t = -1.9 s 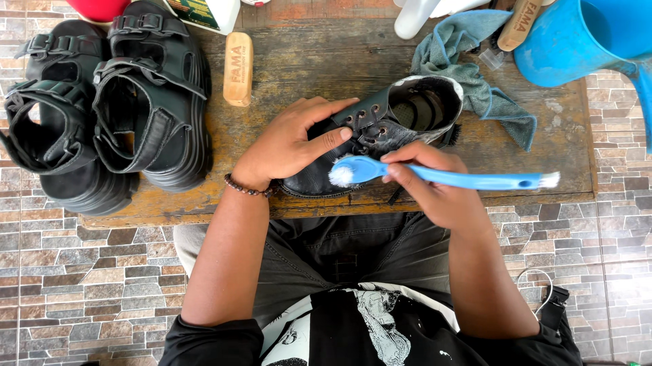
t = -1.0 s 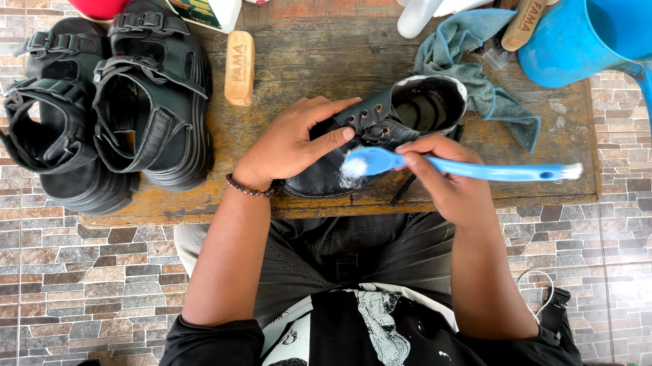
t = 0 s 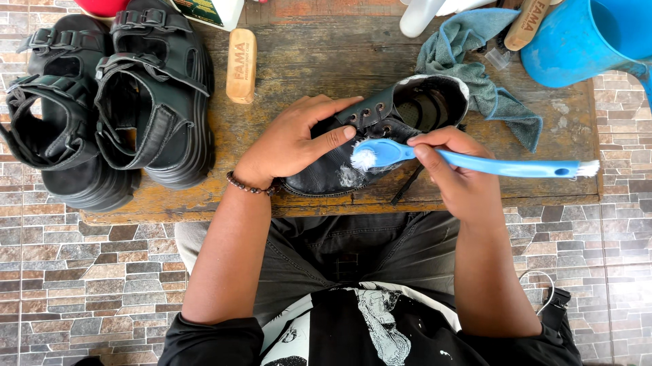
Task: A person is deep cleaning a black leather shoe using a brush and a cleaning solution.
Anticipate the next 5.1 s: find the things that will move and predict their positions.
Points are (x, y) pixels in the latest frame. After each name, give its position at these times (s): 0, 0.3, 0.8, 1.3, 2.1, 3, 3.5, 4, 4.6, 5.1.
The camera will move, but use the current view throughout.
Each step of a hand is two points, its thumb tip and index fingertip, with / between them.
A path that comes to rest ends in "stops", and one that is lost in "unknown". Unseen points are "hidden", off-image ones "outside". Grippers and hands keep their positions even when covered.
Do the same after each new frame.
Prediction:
blue long-handled scrub brush: (475, 164) (469, 164) (453, 174) (464, 168) (471, 168) (470, 169) (465, 172) stops
right hand: (416, 151)/(407, 148) (413, 152)/(407, 149) (401, 163)/(393, 161) (410, 156)/(402, 153) (409, 162)/(400, 160) (414, 159)/(404, 156) (404, 162)/(397, 161) (402, 167)/(392, 164) (409, 165)/(398, 161) (408, 166)/(399, 163)

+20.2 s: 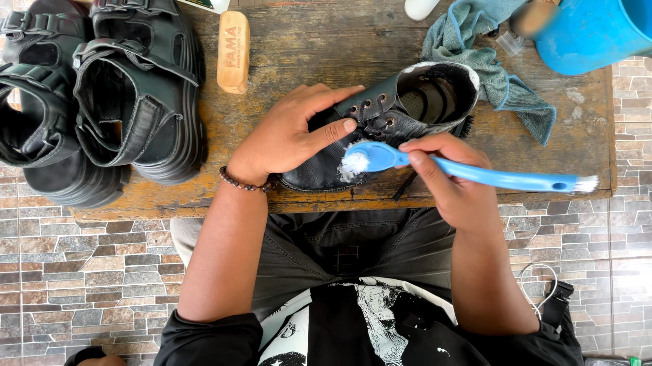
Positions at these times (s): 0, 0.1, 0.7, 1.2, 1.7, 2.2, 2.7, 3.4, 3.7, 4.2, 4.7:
blue long-handled scrub brush: (469, 173) (456, 180) (465, 175) (464, 176) (460, 175) (464, 174) (464, 175) (451, 180) (461, 175) (467, 173) (460, 174)
right hand: (400, 162)/(387, 160) (401, 163)/(388, 162) (404, 156)/(393, 156) (403, 158)/(394, 154) (400, 165)/(393, 161) (404, 159)/(391, 155) (411, 156)/(398, 149) (394, 163)/(380, 159) (397, 159)/(383, 157) (404, 150)/(391, 147) (407, 153)/(394, 146)

